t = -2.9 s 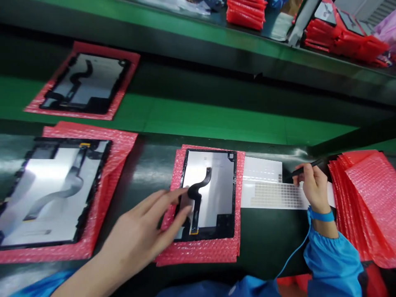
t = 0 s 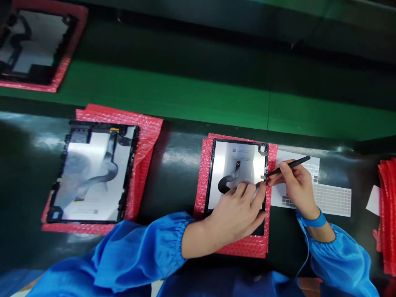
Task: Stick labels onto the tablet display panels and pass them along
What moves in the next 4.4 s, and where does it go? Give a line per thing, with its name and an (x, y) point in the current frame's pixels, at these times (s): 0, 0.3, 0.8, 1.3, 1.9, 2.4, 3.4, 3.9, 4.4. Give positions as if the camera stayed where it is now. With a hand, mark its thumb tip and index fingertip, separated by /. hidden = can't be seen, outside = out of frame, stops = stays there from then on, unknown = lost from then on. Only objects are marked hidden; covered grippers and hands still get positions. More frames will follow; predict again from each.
black tweezers: (288, 166) (289, 166) (289, 166) (289, 166) (305, 169) (313, 198) (311, 189) (254, 162) (236, 155)
tablet display panel with ribbon cable: (237, 186) (238, 186) (238, 186) (238, 186) (239, 185) (241, 184) (236, 186) (202, 188) (190, 183)
red bubble wrap bag: (234, 196) (234, 196) (234, 196) (234, 196) (234, 196) (234, 196) (233, 193) (225, 195) (217, 194)
left hand: (265, 211)/(263, 184) (265, 210)/(263, 184) (264, 210)/(263, 183) (264, 210)/(263, 183) (266, 209)/(263, 177) (266, 211)/(269, 185) (206, 173)/(208, 157) (210, 182)/(209, 165) (209, 182)/(210, 166)
right hand: (280, 162)/(277, 168) (279, 162)/(277, 167) (279, 162)/(277, 168) (279, 162)/(276, 168) (301, 162)/(294, 169) (296, 194)/(296, 196) (303, 185)/(301, 191) (241, 157)/(246, 165) (222, 151)/(229, 157)

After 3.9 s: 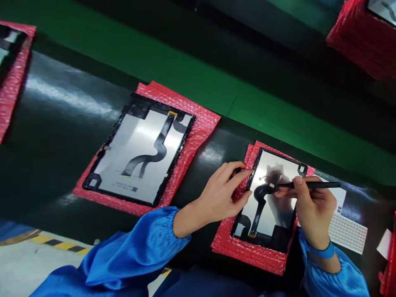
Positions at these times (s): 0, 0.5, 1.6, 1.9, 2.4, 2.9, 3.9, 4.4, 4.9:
black tweezers: (306, 185) (283, 171) (298, 177) (339, 203) (381, 225) outside (325, 279) (377, 214) (366, 210)
tablet display panel with ribbon cable: (270, 200) (261, 192) (281, 206) (285, 210) (354, 205) (329, 112) (379, 121) stops
red bubble wrap bag: (265, 206) (261, 204) (269, 211) (269, 214) (309, 196) (314, 116) (368, 126) stops
red bubble wrap bag: hidden hidden hidden hidden outside outside (290, 233) (254, 207) (261, 209)
left hand: (248, 189)/(253, 173) (248, 189)/(253, 173) (247, 184)/(245, 174) (241, 183)/(237, 190) (295, 158)/(281, 134) (299, 93)/(301, 80) (285, 190)/(272, 177) (263, 172)/(249, 148) (291, 206)/(309, 193)
right hand: (295, 177)/(293, 184) (272, 164)/(270, 170) (289, 168)/(282, 173) (331, 194)/(322, 196) (381, 215)/(362, 212) outside (317, 281)/(308, 272) (380, 209)/(355, 206) (362, 205)/(346, 203)

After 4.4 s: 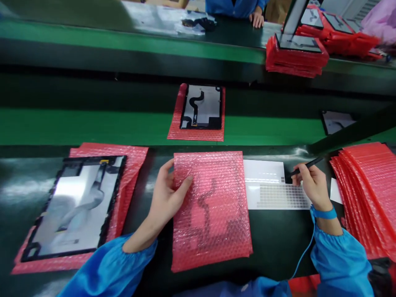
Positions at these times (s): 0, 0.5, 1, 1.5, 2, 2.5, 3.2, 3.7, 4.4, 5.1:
black tweezers: (305, 167) (301, 169) (300, 168) (304, 168) (283, 192) (279, 195) (279, 188) (208, 174) (208, 173) (258, 185)
tablet display panel with ribbon cable: (213, 206) (213, 206) (213, 206) (213, 206) (213, 206) (221, 198) (214, 201) stops
red bubble wrap bag: (210, 210) (212, 208) (212, 208) (213, 207) (166, 201) (165, 198) (146, 203) (150, 201) (148, 197) (144, 205)
left hand: (194, 175)/(181, 160) (229, 193)/(235, 176) (269, 211)/(272, 182) (236, 202)/(230, 166) (200, 210)/(212, 184) (255, 247)/(253, 210) (181, 204)/(180, 179) (186, 203)/(187, 189) (188, 204)/(188, 188) (181, 198)/(179, 198)
right hand: (300, 163)/(294, 169) (294, 166)/(291, 170) (294, 165)/(292, 170) (296, 164)/(293, 169) (273, 188)/(274, 194) (268, 192)/(268, 196) (273, 182)/(273, 190) (194, 171)/(202, 178) (196, 171)/(202, 177) (249, 181)/(250, 191)

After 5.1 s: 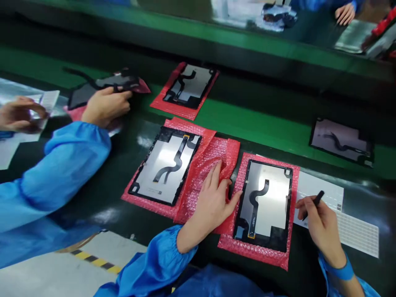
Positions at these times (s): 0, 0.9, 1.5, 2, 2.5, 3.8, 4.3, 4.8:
black tweezers: (312, 205) (295, 196) (295, 199) (302, 199) (362, 250) hidden hidden hidden
tablet display panel with ribbon cable: (264, 205) (279, 203) (262, 97) (196, 87) stops
red bubble wrap bag: (260, 211) (274, 210) (260, 105) (192, 91) stops
red bubble wrap bag: (209, 183) (227, 175) (227, 175) (219, 130) (231, 171) (251, 195) (251, 195) hidden
stack of red bubble wrap bags: outside outside outside outside outside outside outside (378, 252)
left hand: (235, 188)/(232, 186) (268, 173)/(259, 151) (256, 84)/(251, 87) (232, 115)/(221, 116) (236, 201)/(239, 195) outside unknown
right hand: (304, 196)/(298, 205) (296, 197)/(289, 186) (295, 198)/(287, 188) (296, 197)/(287, 191) (351, 244)/(333, 225) outside outside outside

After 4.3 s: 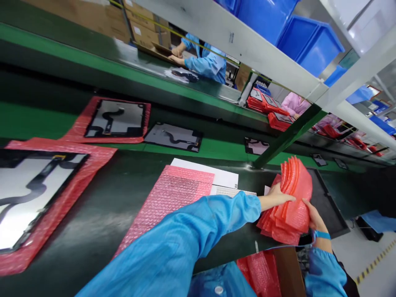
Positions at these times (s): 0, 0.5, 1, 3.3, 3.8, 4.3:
black tweezers: hidden hidden (219, 193) hidden (250, 178) (246, 178)
stack of red bubble wrap bags: (288, 202) (218, 179) (185, 212) (171, 217) (172, 210) (172, 210)
tablet display panel with ribbon cable: (174, 136) (174, 136) (161, 132) (170, 213) stops
right hand: (299, 199)/(296, 201) (249, 184)/(242, 185) (202, 195)/(206, 193) unknown

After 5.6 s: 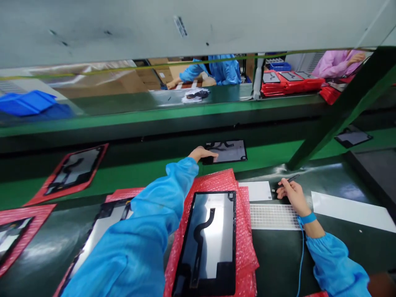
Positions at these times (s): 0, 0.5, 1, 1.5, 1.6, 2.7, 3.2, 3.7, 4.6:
black tweezers: (286, 183) (330, 199) (330, 214) (266, 196) (258, 196) (248, 205) (246, 205) (266, 203) (270, 216)
tablet display panel with ribbon cable: (207, 243) (207, 243) (207, 243) (207, 243) (207, 243) (210, 237) (210, 236) (208, 236) (208, 231)
tablet display panel with ribbon cable: hidden (250, 157) (310, 208) (317, 207) stops
right hand: (282, 178)/(279, 185) (334, 190)/(322, 197) (330, 204)/(321, 217) (261, 193)/(260, 201) (250, 194)/(249, 202) (240, 204)/(239, 212) (238, 204)/(238, 212) (257, 201)/(259, 205) (258, 216)/(261, 220)

